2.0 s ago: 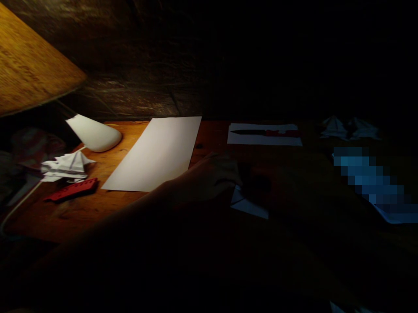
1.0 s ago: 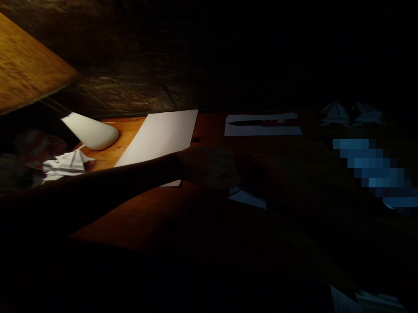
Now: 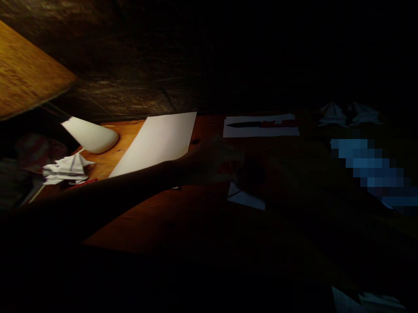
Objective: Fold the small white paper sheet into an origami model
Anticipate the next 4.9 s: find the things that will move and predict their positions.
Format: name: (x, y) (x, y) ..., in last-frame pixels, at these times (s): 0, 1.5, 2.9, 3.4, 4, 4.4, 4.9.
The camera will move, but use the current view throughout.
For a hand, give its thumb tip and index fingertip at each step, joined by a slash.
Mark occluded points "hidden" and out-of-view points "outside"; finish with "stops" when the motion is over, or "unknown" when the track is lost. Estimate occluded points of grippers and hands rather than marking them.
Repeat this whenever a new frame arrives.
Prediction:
left hand: (236, 177)/(237, 170) (233, 177)/(238, 171) (230, 185)/(235, 188) (226, 189)/(236, 188) (220, 182)/(233, 188) stops
right hand: (239, 180)/(239, 175) (241, 181)/(242, 179) (246, 181)/(247, 182) stops

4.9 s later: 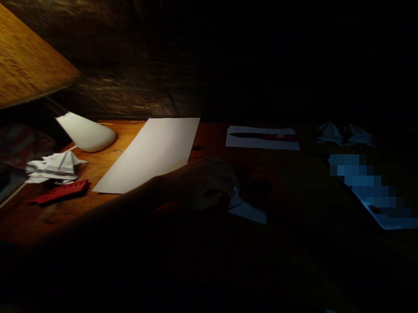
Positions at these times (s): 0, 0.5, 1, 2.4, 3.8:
small folded white paper: (245, 209) (244, 207) (247, 208) (255, 201) (256, 203)
left hand: (219, 193)/(233, 201) (218, 191)/(231, 198) (228, 201)/(234, 202) (244, 215)/(248, 212) (242, 215)/(254, 212)
right hand: (244, 193)/(249, 193) (244, 192)/(245, 191) (250, 193)/(250, 194) (255, 190)/(245, 179) (257, 190)/(254, 188)

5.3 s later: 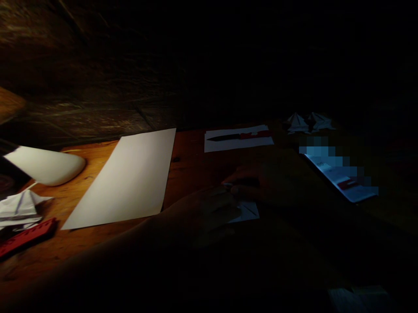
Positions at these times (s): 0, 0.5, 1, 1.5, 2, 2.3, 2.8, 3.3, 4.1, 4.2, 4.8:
left hand: (234, 229)/(242, 216) (238, 244)/(250, 223) (239, 247)/(251, 224) (239, 246)/(250, 223) (240, 245)/(251, 223) (236, 243)/(246, 223) (236, 241)/(246, 226) (235, 241)/(247, 224) (233, 242)/(249, 215) stops
right hand: (232, 189)/(224, 188) (238, 190)/(232, 183) (244, 186)/(240, 190) (243, 186)/(238, 189) (241, 187)/(239, 187) (241, 187)/(240, 185) (243, 180)/(239, 178) stops

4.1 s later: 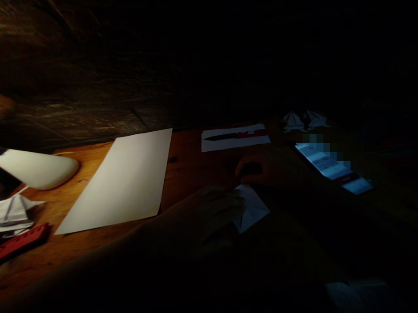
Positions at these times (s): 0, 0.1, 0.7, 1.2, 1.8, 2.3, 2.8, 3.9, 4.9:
left hand: (231, 242)/(247, 213) (231, 241)/(248, 213) (232, 240)/(246, 213) (229, 242)/(245, 215) (229, 242)/(245, 212) (228, 242)/(247, 214) (229, 242)/(242, 204) (232, 242)/(246, 205) (231, 243)/(247, 205)
right hand: (241, 180)/(236, 179) (241, 180)/(236, 179) (241, 181)/(236, 180) (241, 181)/(237, 181) (240, 180)/(235, 178) (242, 180)/(239, 185) (257, 202)/(234, 183) (242, 176)/(245, 179) (240, 176)/(244, 178)

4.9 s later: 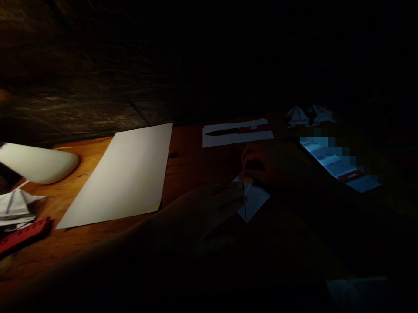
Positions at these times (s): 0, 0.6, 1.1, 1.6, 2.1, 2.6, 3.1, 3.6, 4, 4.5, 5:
right hand: (242, 172)/(246, 174) (241, 172)/(247, 173) (241, 173)/(246, 173) (241, 174)/(247, 170) (251, 177)/(251, 177) (250, 181)/(251, 178) (250, 181)/(252, 179) (252, 178)/(253, 178) (253, 179)/(254, 179) (251, 173)/(251, 166) (252, 178)/(250, 168)

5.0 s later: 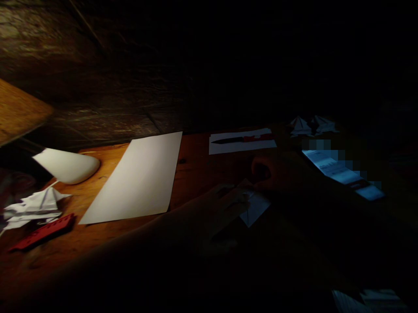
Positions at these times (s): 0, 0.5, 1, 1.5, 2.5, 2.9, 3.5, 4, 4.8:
right hand: (256, 184)/(254, 176) (248, 180)/(250, 177) (243, 177)/(251, 175) (244, 177)/(250, 176) (246, 191)/(245, 175) (252, 189)/(246, 174) (255, 189)/(248, 176) (249, 182)/(248, 176) (252, 181)/(247, 173)

